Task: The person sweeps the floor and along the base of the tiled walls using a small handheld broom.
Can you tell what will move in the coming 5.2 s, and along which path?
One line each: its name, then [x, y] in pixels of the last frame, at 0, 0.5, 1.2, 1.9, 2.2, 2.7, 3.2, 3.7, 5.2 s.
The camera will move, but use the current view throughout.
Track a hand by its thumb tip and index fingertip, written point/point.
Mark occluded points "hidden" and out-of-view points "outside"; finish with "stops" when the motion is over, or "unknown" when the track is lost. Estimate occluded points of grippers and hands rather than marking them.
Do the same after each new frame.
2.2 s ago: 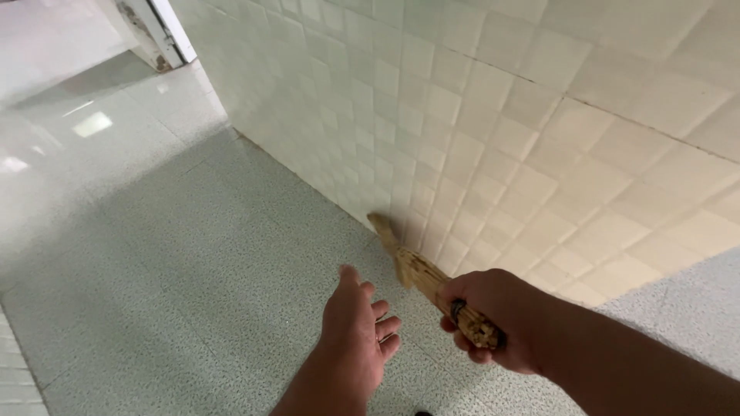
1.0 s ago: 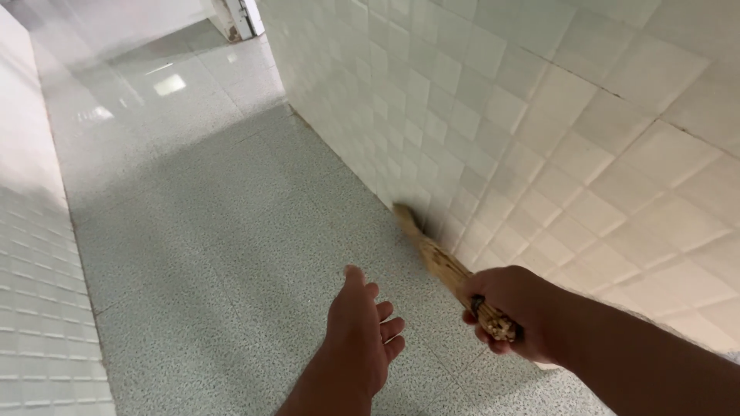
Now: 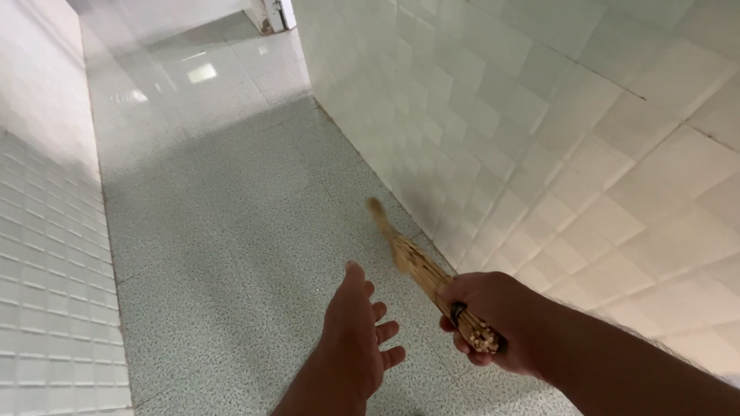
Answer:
small straw hand broom: [423, 274] [393, 307] [233, 362] outside [194, 392] outside outside outside [119, 398]
left hand: [351, 267]/[365, 295] [310, 291]/[333, 313] [190, 352]/[243, 353] outside outside outside outside outside outside
right hand: [445, 291]/[443, 305] [410, 321]/[414, 335] [259, 375]/[261, 383] outside [226, 405]/[244, 399] outside outside [89, 399]/[125, 407] [135, 365]/[158, 382]

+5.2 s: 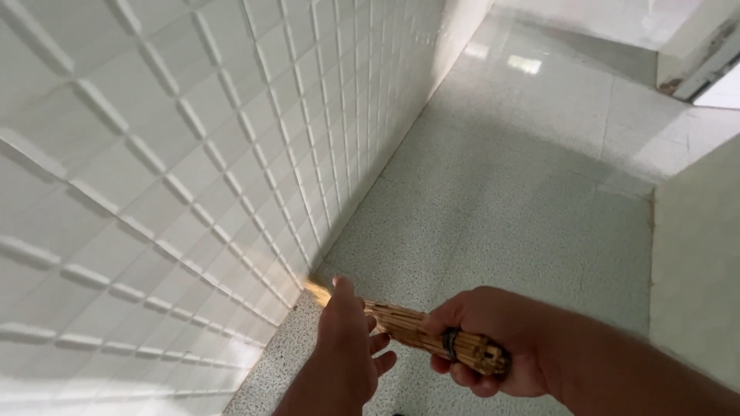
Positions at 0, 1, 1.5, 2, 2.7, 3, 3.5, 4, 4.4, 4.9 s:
small straw hand broom: [400, 325] [455, 352] [533, 358] [601, 410] [561, 404] [621, 412] outside outside outside outside
left hand: [341, 279]/[351, 307] [410, 284]/[411, 320] [436, 299]/[429, 332] [493, 322]/[476, 354] [536, 332]/[521, 359] [563, 341]/[545, 368] [618, 395]/outside [632, 399]/[597, 414] outside outside
right hand: [434, 320]/[425, 340] [490, 378]/[472, 391] [539, 410]/[532, 412] outside outside outside outside outside outside outside

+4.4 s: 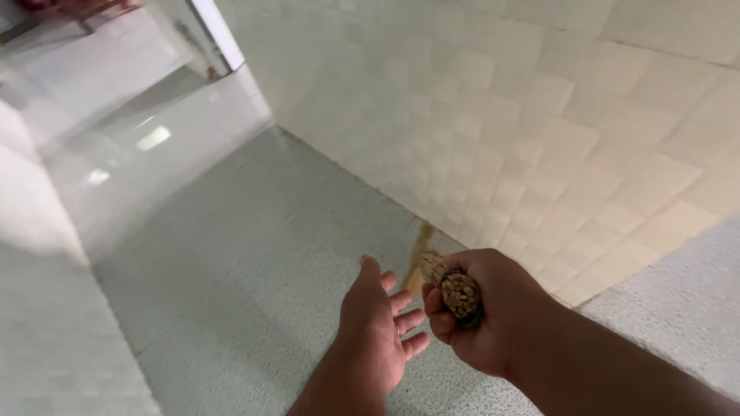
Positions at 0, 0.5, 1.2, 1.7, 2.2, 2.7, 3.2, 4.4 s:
small straw hand broom: [436, 272] [502, 306] [451, 285] [436, 307] [397, 251] [426, 255] [377, 231] [289, 275]
left hand: [365, 263]/[389, 283] [413, 252]/[432, 278] [404, 245]/[425, 274] [376, 255]/[396, 282] [346, 240]/[368, 267] [344, 227]/[367, 254] [339, 219]/[365, 240] [260, 285]/[298, 297]
right hand: [451, 262]/[448, 272] [501, 293]/[500, 303] [469, 281]/[456, 291] [442, 317]/[439, 330] [409, 257]/[409, 267] [436, 274]/[446, 285] [403, 235]/[404, 251] [313, 286]/[317, 295]

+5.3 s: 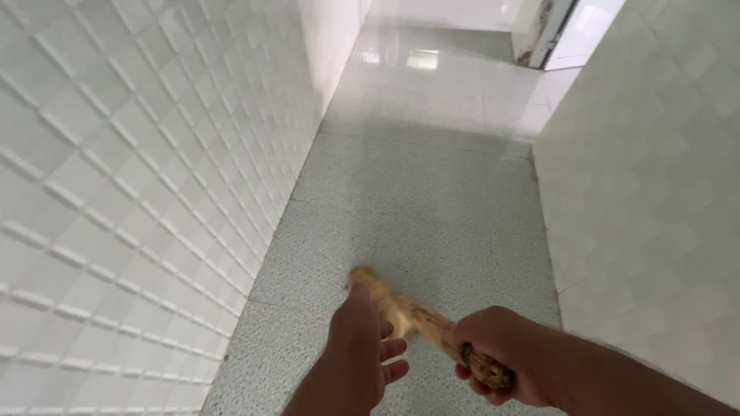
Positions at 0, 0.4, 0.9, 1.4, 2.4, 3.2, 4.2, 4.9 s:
small straw hand broom: [423, 322] [436, 278] [357, 340] [354, 313] [312, 291] [317, 272] [320, 260] [330, 279]
left hand: [355, 285]/[362, 317] [343, 289]/[360, 318] [303, 301]/[327, 331] [269, 307]/[286, 326] [254, 288]/[277, 308] [282, 260]/[304, 283] [273, 277]/[284, 301] [272, 279]/[284, 301]
right hand: [454, 341]/[455, 350] [452, 313]/[452, 317] [385, 323]/[381, 354] [377, 328]/[385, 336] [339, 263]/[344, 284] [329, 261]/[335, 288] [340, 246]/[348, 262] [353, 259]/[357, 278]

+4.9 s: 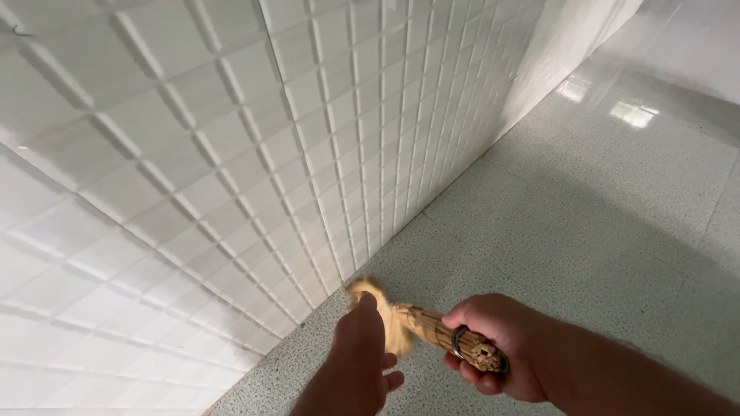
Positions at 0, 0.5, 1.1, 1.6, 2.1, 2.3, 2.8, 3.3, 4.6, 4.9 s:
small straw hand broom: [421, 326] [411, 321] [415, 397] [460, 384] outside outside outside outside outside outside
left hand: [365, 298]/[366, 319] [373, 308]/[374, 328] [376, 334]/[374, 355] [384, 351]/[377, 370] [419, 376]/[408, 393] [414, 381]/[410, 402] [454, 397]/[432, 406] outside outside outside
right hand: [454, 320]/[449, 339] [442, 321]/[433, 342] [448, 415]/outside outside outside outside outside outside outside outside

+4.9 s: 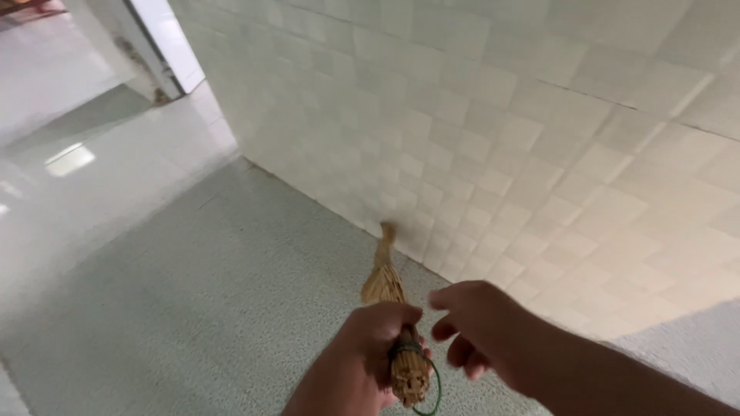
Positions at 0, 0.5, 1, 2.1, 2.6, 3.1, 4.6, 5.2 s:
small straw hand broom: [388, 295] [461, 342] [384, 310] [435, 294] [391, 268] [443, 293] [398, 277] [381, 236]
left hand: [416, 313]/[417, 331] [469, 342]/[459, 351] [413, 336]/[405, 341] [415, 295]/[395, 293] [417, 295]/[391, 303] [440, 305]/[420, 321] [371, 301]/[368, 297] [358, 222]/[354, 244]
right hand: [441, 296]/[443, 324] [515, 327]/[504, 343] [521, 337]/[510, 351] [537, 252]/[519, 270] [516, 235]/[499, 254] [508, 238]/[494, 256] [511, 241]/[504, 262] [514, 245]/[505, 266]

